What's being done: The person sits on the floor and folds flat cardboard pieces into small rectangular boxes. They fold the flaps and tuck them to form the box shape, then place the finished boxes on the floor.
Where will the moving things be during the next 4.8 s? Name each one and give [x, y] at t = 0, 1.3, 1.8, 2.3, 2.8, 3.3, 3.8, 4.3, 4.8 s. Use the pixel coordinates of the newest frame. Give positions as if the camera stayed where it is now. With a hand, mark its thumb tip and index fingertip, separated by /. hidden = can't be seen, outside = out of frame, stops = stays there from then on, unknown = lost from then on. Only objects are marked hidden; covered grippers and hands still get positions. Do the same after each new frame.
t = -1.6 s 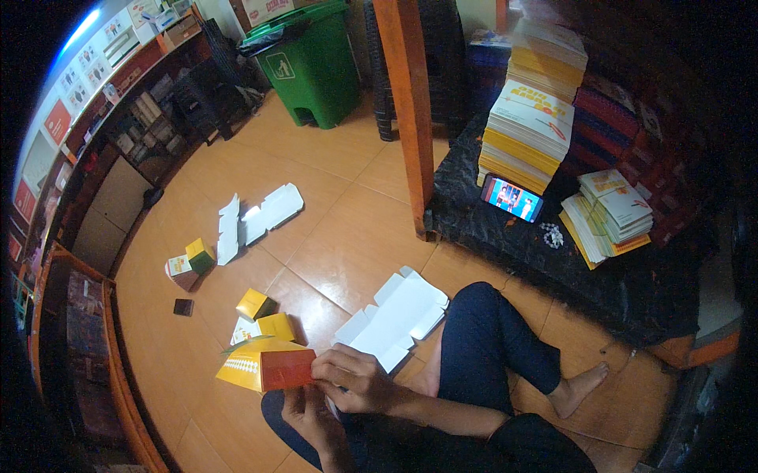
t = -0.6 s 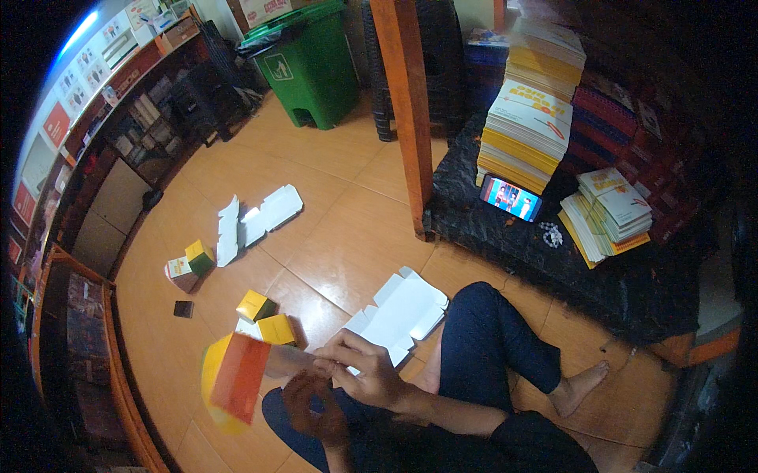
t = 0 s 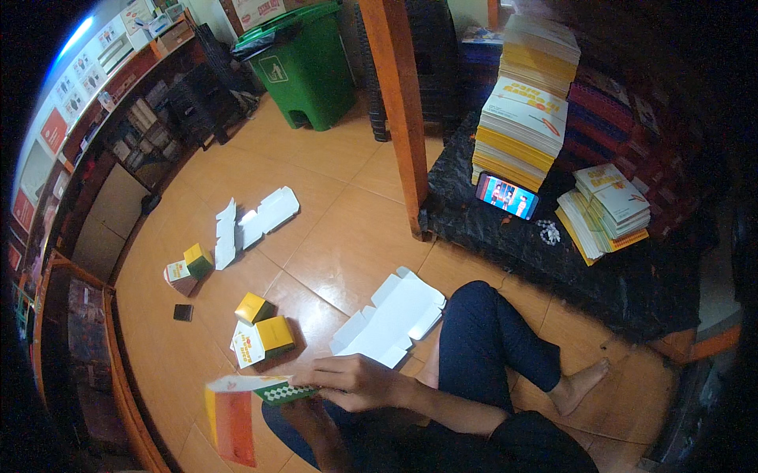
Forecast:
white, yellow, green and orange printed carton: [246, 402] [289, 386] [295, 366] [286, 377] [282, 382] [273, 369] [261, 381] [263, 396] [276, 410]
left hand: [298, 384]/[293, 376] [289, 389]/[285, 369] [287, 380]/[288, 367] [287, 387]/[285, 386] [297, 389]/[293, 383] [242, 401]/[244, 387] [286, 385]/[260, 379] [294, 386]/[274, 387] [292, 388]/[276, 386]
right hand: [318, 395]/[298, 379] [320, 382]/[300, 361] [318, 386]/[307, 372] [310, 387]/[306, 378] [310, 386]/[303, 377] [314, 382]/[284, 358] [318, 371]/[313, 356] [319, 373]/[317, 362] [317, 385]/[314, 373]

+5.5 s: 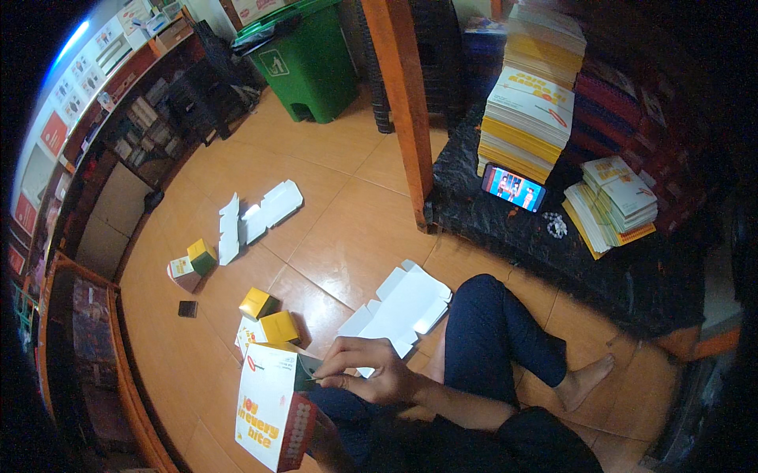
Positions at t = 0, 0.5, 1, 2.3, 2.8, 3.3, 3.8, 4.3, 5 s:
white, yellow, green and orange printed carton: [275, 402] [285, 414] [304, 405] [283, 401] [283, 387] [291, 350] [357, 365] [354, 388] [323, 345]
left hand: [302, 399]/[289, 393] [310, 396]/[302, 383] [316, 393]/[311, 379] [315, 386]/[318, 377] [318, 378]/[317, 366] [297, 381]/[289, 365] [354, 408]/[352, 390] [306, 372]/[307, 365] [328, 385]/[325, 374]
right hand: [325, 385]/[321, 376] [330, 384]/[314, 374] [329, 368]/[312, 334] [334, 381]/[327, 374] [332, 376]/[327, 371] [325, 392]/[304, 371] [342, 332]/[334, 317] [326, 357]/[321, 345] [341, 330]/[337, 325]

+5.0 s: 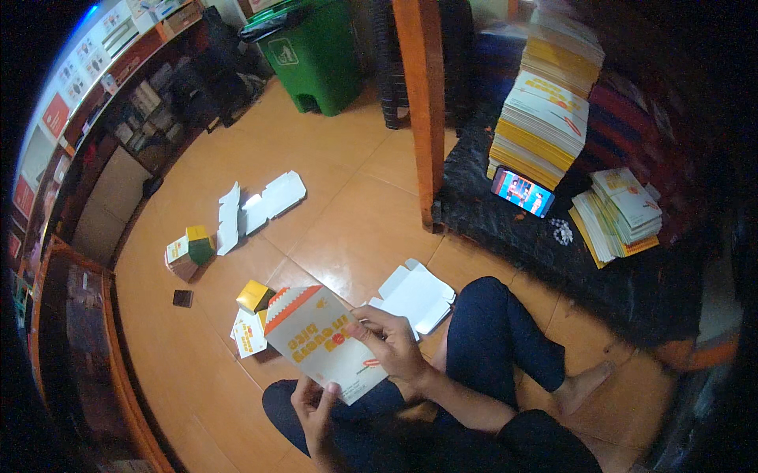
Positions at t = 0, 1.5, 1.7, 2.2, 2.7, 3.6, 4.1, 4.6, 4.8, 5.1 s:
white, yellow, green and orange printed carton: [326, 343] [262, 320] stops
white, yellow, green and orange printed carton: [411, 300] [411, 300] [411, 300] [395, 317] [390, 324] [298, 337] [253, 378] [261, 384] [264, 388] [264, 390]
left hand: [329, 384]/[327, 373] [316, 340]/[316, 335] [343, 342]/[343, 336] [353, 343]/[350, 338] [340, 339]/[331, 330] [299, 362]/[281, 361] [250, 383]/[249, 367] [255, 388]/[251, 379] [274, 385]/[274, 381] [275, 392]/[274, 384]
right hand: [348, 329]/[343, 323] [367, 358]/[367, 336] [369, 356]/[367, 334] [371, 334]/[352, 312] [363, 323]/[357, 316] [320, 331]/[306, 313] [292, 384]/[280, 370] [298, 379]/[292, 369] [290, 390]/[286, 378] [293, 392]/[288, 381]

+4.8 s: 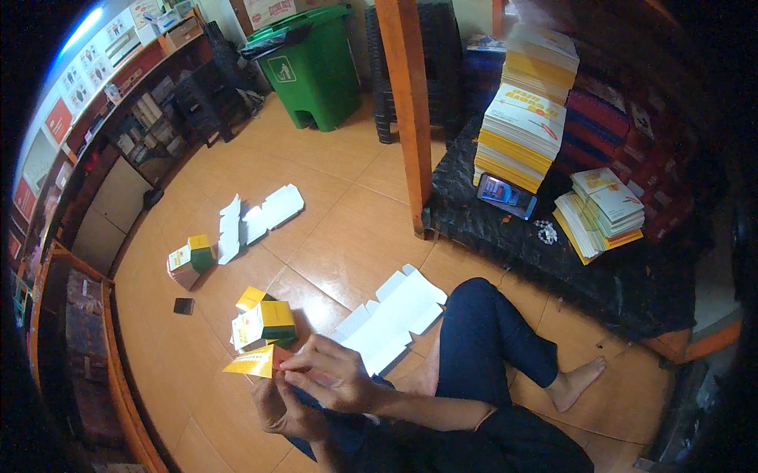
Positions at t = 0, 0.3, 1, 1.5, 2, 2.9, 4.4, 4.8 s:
white, yellow, green and orange printed carton: [268, 363] [267, 366] [261, 360] [262, 349] [272, 363] [280, 349] [293, 345] [308, 373]
left hand: [275, 375]/[276, 371] [276, 381]/[275, 374] [293, 378]/[263, 357] [291, 376]/[284, 375] [286, 374]/[277, 362] [291, 364]/[286, 353] [303, 373]/[293, 350] [300, 377]/[293, 356]
right hand: [291, 374]/[287, 363] [294, 377]/[289, 366] [302, 372]/[271, 345] [306, 354]/[300, 343] [300, 374]/[290, 363] [309, 360]/[304, 349] [309, 372]/[310, 365] [310, 381]/[308, 365]

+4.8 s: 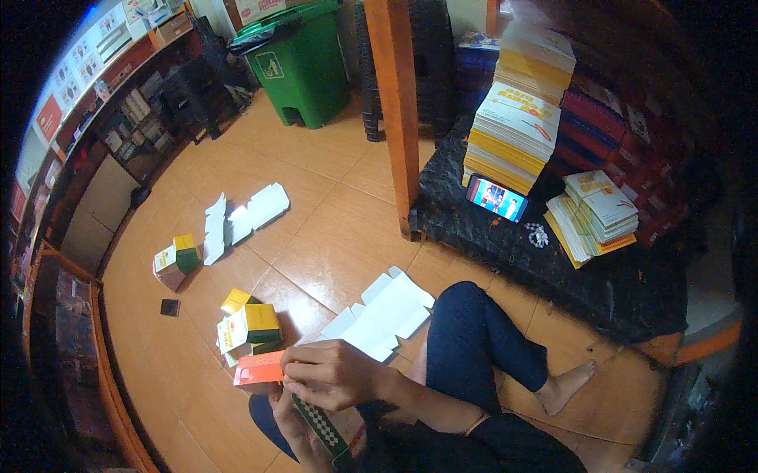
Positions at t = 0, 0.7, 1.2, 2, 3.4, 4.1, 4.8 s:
white, yellow, green and orange printed carton: [290, 384] [234, 332] [225, 414] [240, 395] [253, 391] [257, 399] [257, 400]
left hand: [284, 385]/[277, 363] [326, 380]/[298, 372] [279, 380]/[273, 377] [283, 384]/[277, 367] [281, 390]/[274, 374] [267, 385]/[269, 373] [264, 389]/[265, 380]
right hand: [293, 392]/[291, 375] [293, 351]/[297, 339] [287, 383]/[265, 370] [297, 376]/[291, 372] [296, 377]/[289, 368] [284, 384]/[281, 374] [282, 385]/[274, 370]

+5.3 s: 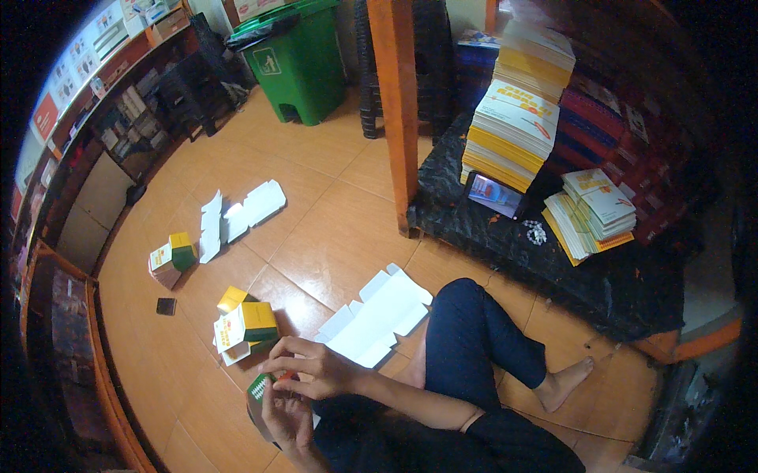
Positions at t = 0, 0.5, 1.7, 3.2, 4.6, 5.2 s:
white, yellow, green and orange printed carton: [263, 394] [269, 396] [253, 391] [257, 398] [241, 381] [261, 408]
left hand: [263, 386]/[270, 371] [262, 388]/[271, 372] [268, 386]/[272, 370] [252, 398]/[247, 396] [282, 370]/[257, 364] [299, 388]/[272, 379]
right hand: [281, 386]/[267, 368] [286, 393]/[268, 378] [275, 378]/[281, 371] [278, 404]/[275, 392] [295, 356]/[288, 351] [290, 373]/[281, 365]

